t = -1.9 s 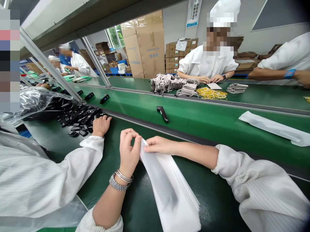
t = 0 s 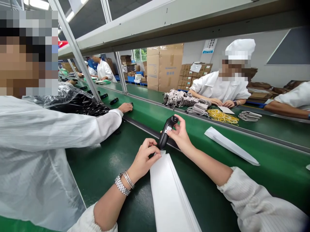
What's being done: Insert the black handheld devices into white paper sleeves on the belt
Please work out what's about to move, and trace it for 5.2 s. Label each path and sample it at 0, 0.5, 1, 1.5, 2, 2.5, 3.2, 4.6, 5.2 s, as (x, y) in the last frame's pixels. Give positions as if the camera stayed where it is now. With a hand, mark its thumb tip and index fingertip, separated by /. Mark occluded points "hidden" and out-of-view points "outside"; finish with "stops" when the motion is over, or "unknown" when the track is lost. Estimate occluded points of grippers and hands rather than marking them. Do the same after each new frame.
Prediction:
black handheld device: (167, 132) (156, 145) hidden hidden hidden hidden hidden hidden hidden
white paper sleeve: (169, 192) (157, 188) (184, 149) outside stops
left hand: (160, 154)/(160, 157) (154, 147)/(155, 151) (151, 146)/(151, 150) (156, 151)/(156, 154) (159, 152)/(158, 157) (162, 153)/(162, 158) (164, 155)/(164, 158) (165, 156)/(165, 158) (165, 157)/(166, 159)
right hand: (167, 131)/(174, 117) (156, 144)/(153, 144) (174, 122)/(174, 127) (183, 124)/(184, 119) (179, 128)/(181, 123) (180, 130)/(182, 124) (181, 131)/(182, 126) stops

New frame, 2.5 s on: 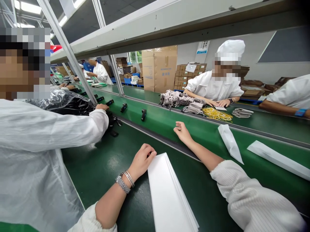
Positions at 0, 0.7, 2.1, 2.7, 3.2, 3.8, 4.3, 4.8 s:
black handheld device: (143, 115) (143, 115) (143, 115) (143, 115) (175, 126) (179, 126) (171, 135) (177, 129)
left hand: (156, 152)/(156, 156) (158, 153)/(158, 156) (159, 154)/(159, 157) (159, 155)/(160, 157) (159, 154)/(159, 157) (156, 161)/(153, 159) (154, 161)/(151, 162) (155, 153)/(155, 159)
right hand: (174, 129)/(176, 123) (175, 130)/(175, 125) (175, 131)/(174, 126) (175, 132)/(174, 127) (175, 132)/(174, 127) (184, 130)/(180, 123) (170, 135)/(172, 132) (173, 122)/(175, 121)

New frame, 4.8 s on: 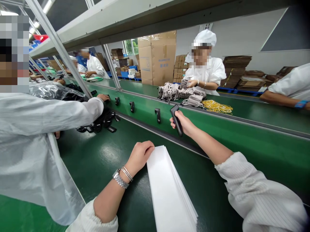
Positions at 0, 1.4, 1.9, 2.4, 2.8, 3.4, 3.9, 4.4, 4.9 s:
black handheld device: (158, 115) (173, 117) (168, 115) (161, 124) (151, 138) hidden hidden hidden hidden
black handheld device: (132, 106) (132, 106) (132, 106) (132, 106) (132, 106) (132, 106) (164, 115) (153, 131) (155, 156)
white paper sleeve: (166, 189) (205, 129) stops
white paper sleeve: hidden (167, 190) (167, 190) (165, 189) (153, 183) (182, 132) (284, 158) stops
white paper sleeve: hidden hidden hidden hidden hidden (167, 190) (166, 189) (165, 189) (151, 187)
left hand: (153, 147)/(153, 153) (152, 156)/(148, 155) (152, 151)/(148, 155) (152, 148)/(151, 150) (150, 143)/(149, 146) (153, 154)/(148, 153) (151, 147)/(148, 154) (154, 147)/(152, 150) (149, 142)/(147, 146)
right hand: (172, 114)/(174, 113) (174, 121)/(175, 117) (168, 121)/(172, 111) (158, 128)/(165, 111) (150, 138)/(147, 138) (171, 115)/(170, 119) (168, 120)/(167, 114) (155, 135)/(161, 116) (149, 146)/(147, 146)

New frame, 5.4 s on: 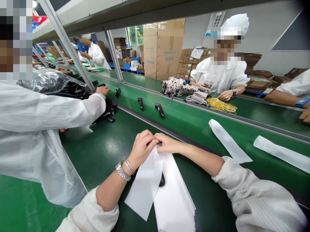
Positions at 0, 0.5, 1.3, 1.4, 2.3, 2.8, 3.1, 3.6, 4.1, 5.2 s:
black handheld device: (161, 175) (162, 168) (165, 168) (166, 168) (165, 127) hidden hidden hidden hidden hidden
black handheld device: (160, 110) (160, 110) (160, 110) (160, 110) (160, 110) (160, 110) (160, 110) (202, 123) (205, 117) (160, 134)
white paper sleeve: (145, 183) (144, 183) (136, 180) (136, 179) (138, 180) (143, 178) (160, 163) (302, 165) stops
left hand: (157, 140)/(156, 145) (152, 137)/(149, 147) (151, 138)/(148, 144) (149, 136)/(147, 142) (156, 141)/(155, 145) (149, 134)/(150, 140) (147, 133)/(147, 140) (155, 153)/(150, 151) (154, 141)/(154, 147) (158, 141)/(158, 144)
right hand: (156, 149)/(157, 146) (150, 141)/(151, 142) (160, 156)/(155, 148) (160, 154)/(156, 148) (168, 120)/(170, 115) (150, 140)/(151, 144) (160, 129)/(160, 135) (198, 124)/(202, 120) (204, 112)/(205, 106) (161, 132)/(158, 131)

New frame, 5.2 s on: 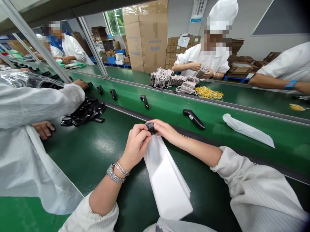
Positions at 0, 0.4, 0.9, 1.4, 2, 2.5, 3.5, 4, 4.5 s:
black handheld device: (194, 119) (195, 117) (196, 116) (186, 111) hidden hidden hidden hidden hidden
black handheld device: (144, 102) (144, 102) (144, 102) (144, 102) (144, 102) (169, 106) (146, 130) hidden hidden
black handheld device: (113, 94) (113, 94) (113, 94) (113, 94) (113, 94) (113, 94) (113, 94) (113, 94) (151, 105)
white paper sleeve: (166, 174) (183, 123) (271, 122) stops
white paper sleeve: hidden (164, 177) (163, 179) (163, 179) (154, 177) (258, 125) stops
white paper sleeve: hidden hidden hidden hidden hidden (165, 176) (149, 176) (178, 121) (230, 131)
left hand: (149, 137)/(150, 139) (144, 135)/(142, 137) (145, 141)/(143, 146) (149, 140)/(148, 143) (144, 133)/(144, 136) (148, 145)/(143, 143) (146, 135)/(145, 137) (148, 143)/(143, 142) (145, 138)/(146, 143)
right hand: (151, 126)/(149, 126) (173, 104)/(171, 109) (198, 120)/(195, 115) (187, 106)/(188, 100) (144, 138)/(143, 140) (173, 105)/(174, 105) (145, 130)/(144, 128) (165, 103)/(166, 108) (154, 109)/(155, 102)

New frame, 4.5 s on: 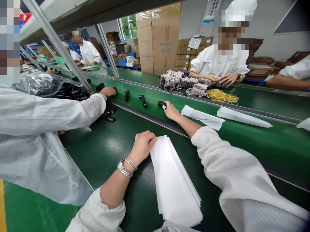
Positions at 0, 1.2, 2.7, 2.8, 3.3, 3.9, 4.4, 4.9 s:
black handheld device: (127, 95) (127, 95) (127, 95) (127, 95) (151, 105) (162, 116) (166, 118) hidden
white paper sleeve: (172, 179) (185, 116) (206, 122) stops
white paper sleeve: hidden (174, 179) (165, 155) (175, 130) (186, 111) stops
white paper sleeve: hidden hidden hidden (173, 180) (173, 180) (172, 178) (173, 179) (150, 171)
left hand: (156, 138)/(156, 143) (157, 140)/(153, 139) (151, 131)/(151, 135) (153, 135)/(152, 137) (154, 140)/(152, 145) (156, 137)/(154, 140) (160, 139)/(160, 141) (152, 131)/(152, 134)
right hand: (164, 110)/(165, 103) (172, 102)/(173, 105) (159, 124)/(158, 129) (168, 107)/(166, 112) (151, 113)/(150, 106) (163, 120)/(168, 104) (165, 120)/(173, 104) (155, 137)/(152, 138)

